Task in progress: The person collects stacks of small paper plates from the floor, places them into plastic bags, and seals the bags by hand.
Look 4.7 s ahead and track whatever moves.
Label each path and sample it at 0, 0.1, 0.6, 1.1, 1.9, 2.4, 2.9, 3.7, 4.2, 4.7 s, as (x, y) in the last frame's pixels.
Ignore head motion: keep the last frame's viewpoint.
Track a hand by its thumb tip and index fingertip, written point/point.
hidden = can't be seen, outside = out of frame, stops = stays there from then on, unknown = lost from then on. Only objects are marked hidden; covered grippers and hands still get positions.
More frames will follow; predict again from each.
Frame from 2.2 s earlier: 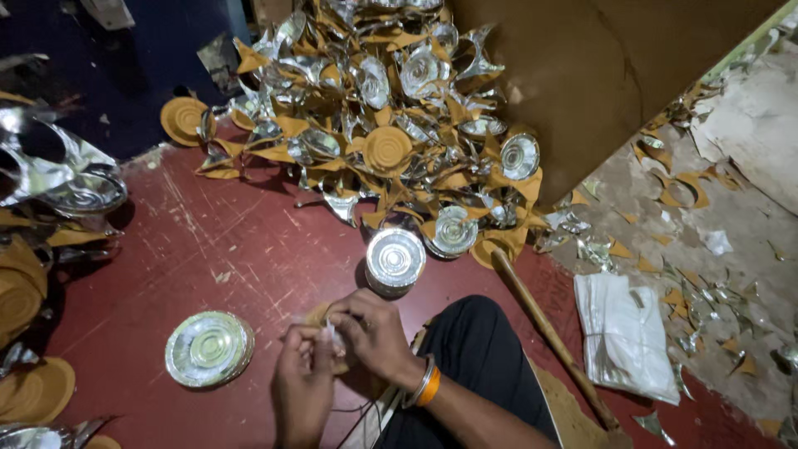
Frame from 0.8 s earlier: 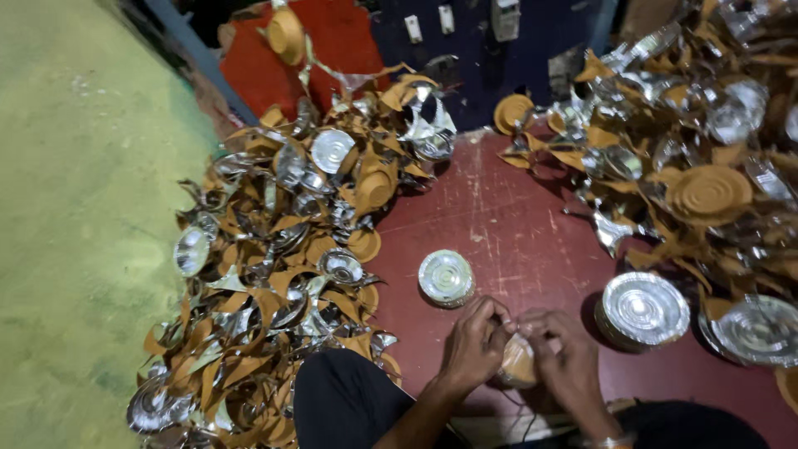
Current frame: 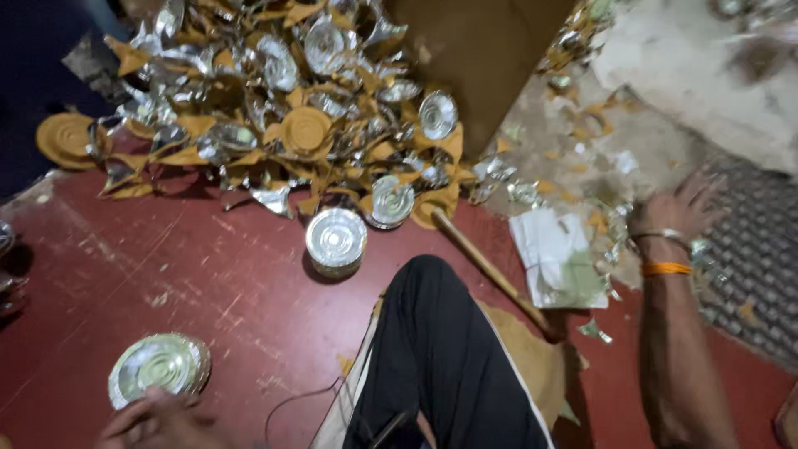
stack of foil-lined paper plates: (158, 372) (158, 372) (140, 361) (199, 338) (153, 345) (154, 348) (159, 346) (165, 341) (161, 339) (129, 337)
left hand: (161, 391)/(162, 399) (115, 397)/(136, 393) (141, 368)/(123, 404) (196, 348)/(147, 346) (153, 367)/(43, 371) (145, 367)/(48, 372) (154, 364)/(47, 372) (150, 364)/(46, 368) (153, 361)/(45, 364) (117, 359)/(96, 372)
right hand: (627, 191)/(641, 181) (616, 221)/(634, 196) (233, 316)/(209, 294) (210, 323)/(204, 298) (227, 331)/(183, 333) (223, 337)/(179, 334) (222, 330)/(176, 331) (216, 333)/(180, 325) (216, 335)/(171, 320) (222, 329)/(210, 308)

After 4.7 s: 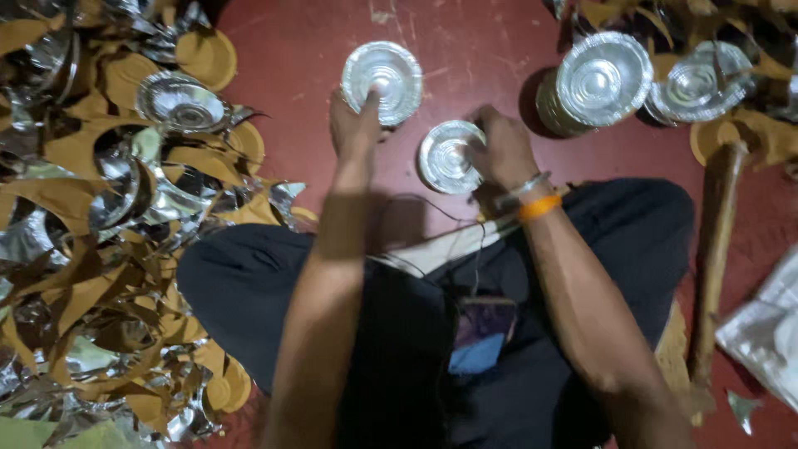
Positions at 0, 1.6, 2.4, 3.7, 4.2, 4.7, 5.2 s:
stack of foil-lined paper plates: (382, 84) (344, 110) stops
small stack of foil-lined paper plates: (451, 157) (451, 171) (451, 171) (451, 171) (422, 142) (454, 139) hidden
clear plastic bag: hidden hidden (658, 200) (462, 152) (481, 168) (463, 145) (464, 157)
left hand: (376, 93)/(353, 91) (472, 158)/(469, 144) (517, 194)/(531, 193) (434, 136)/(443, 146) (394, 115)/(412, 106) (438, 145)/(420, 149) (473, 140)/(472, 131)
right hand: (464, 137)/(472, 110) outside (608, 258)/(620, 244) (469, 164)/(480, 118) (492, 139)/(485, 119) (494, 150)/(500, 146) (472, 130)/(474, 129)

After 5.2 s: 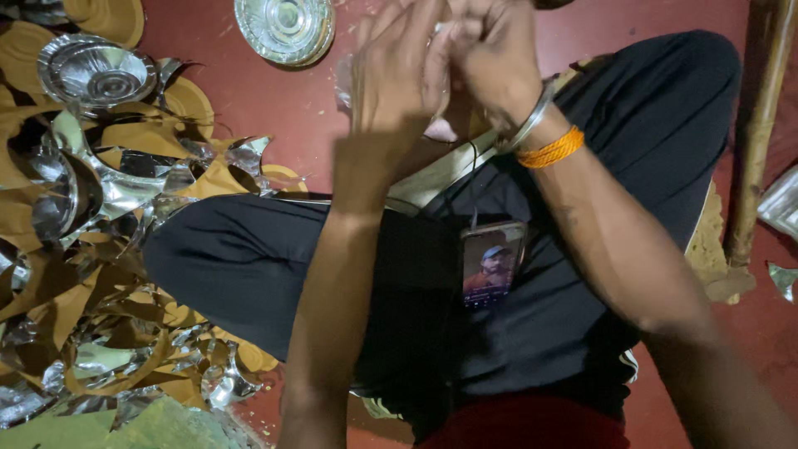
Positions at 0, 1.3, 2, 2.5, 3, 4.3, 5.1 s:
stack of foil-lined paper plates: (284, 22) (284, 22) (284, 22) (284, 22) (284, 22) (429, 10) (431, 20)
small stack of foil-lined paper plates: hidden (450, 82) (451, 88) (537, 100) hidden hidden hidden
clear plastic bag: (439, 56) (449, 75) (448, 79) (562, 94) hidden hidden hidden
left hand: (444, 28)/(441, 13) (436, 34)/(440, 47) (415, 25)/(400, 34) (385, 41)/(380, 41) (269, 34)/(297, 56) (387, 39)/outside (399, 41)/outside
right hand: (444, 12)/(447, 10) (467, 6)/(474, 26) (443, 43)/(444, 41) (580, 140)/(602, 73) outside outside (476, 36)/(475, 7)

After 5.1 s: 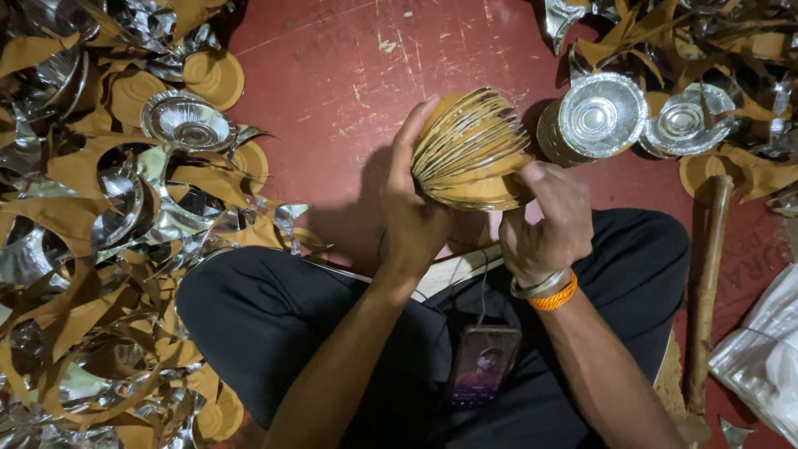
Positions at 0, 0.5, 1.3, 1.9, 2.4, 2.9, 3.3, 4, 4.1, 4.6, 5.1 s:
stack of foil-lined paper plates: (471, 150) (473, 153) (472, 155) (468, 155) (479, 152) (367, 131) (362, 125) stops
left hand: (466, 167)/(428, 104) (452, 171)/(429, 107) (449, 170)/(431, 108) (458, 164)/(434, 110) (461, 170)/(441, 110) (383, 150)/(373, 125) (481, 181)/(475, 157) (493, 195)/(488, 177) (499, 196)/(493, 180) (504, 198)/(499, 182) (542, 233)/(554, 216)
right hand: (520, 178)/(531, 166) (521, 192)/(520, 162) (498, 177)/(522, 162) (487, 175)/(516, 170) (508, 172)/(530, 163) (603, 257)/(623, 231) outside outside outside outside (577, 265)/(574, 243)

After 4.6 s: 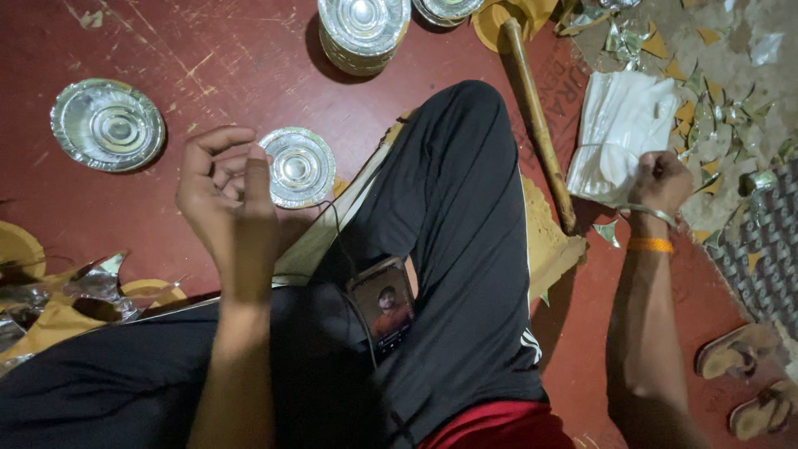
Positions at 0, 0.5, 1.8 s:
clear plastic bag: hidden (371, 118) (252, 130)
left hand: (256, 150)/(241, 134) (319, 168)/(328, 142) (209, 111)/(227, 139)
right hand: (649, 162)/(644, 161) (364, 186)/(348, 166) (263, 54)/(271, 79)

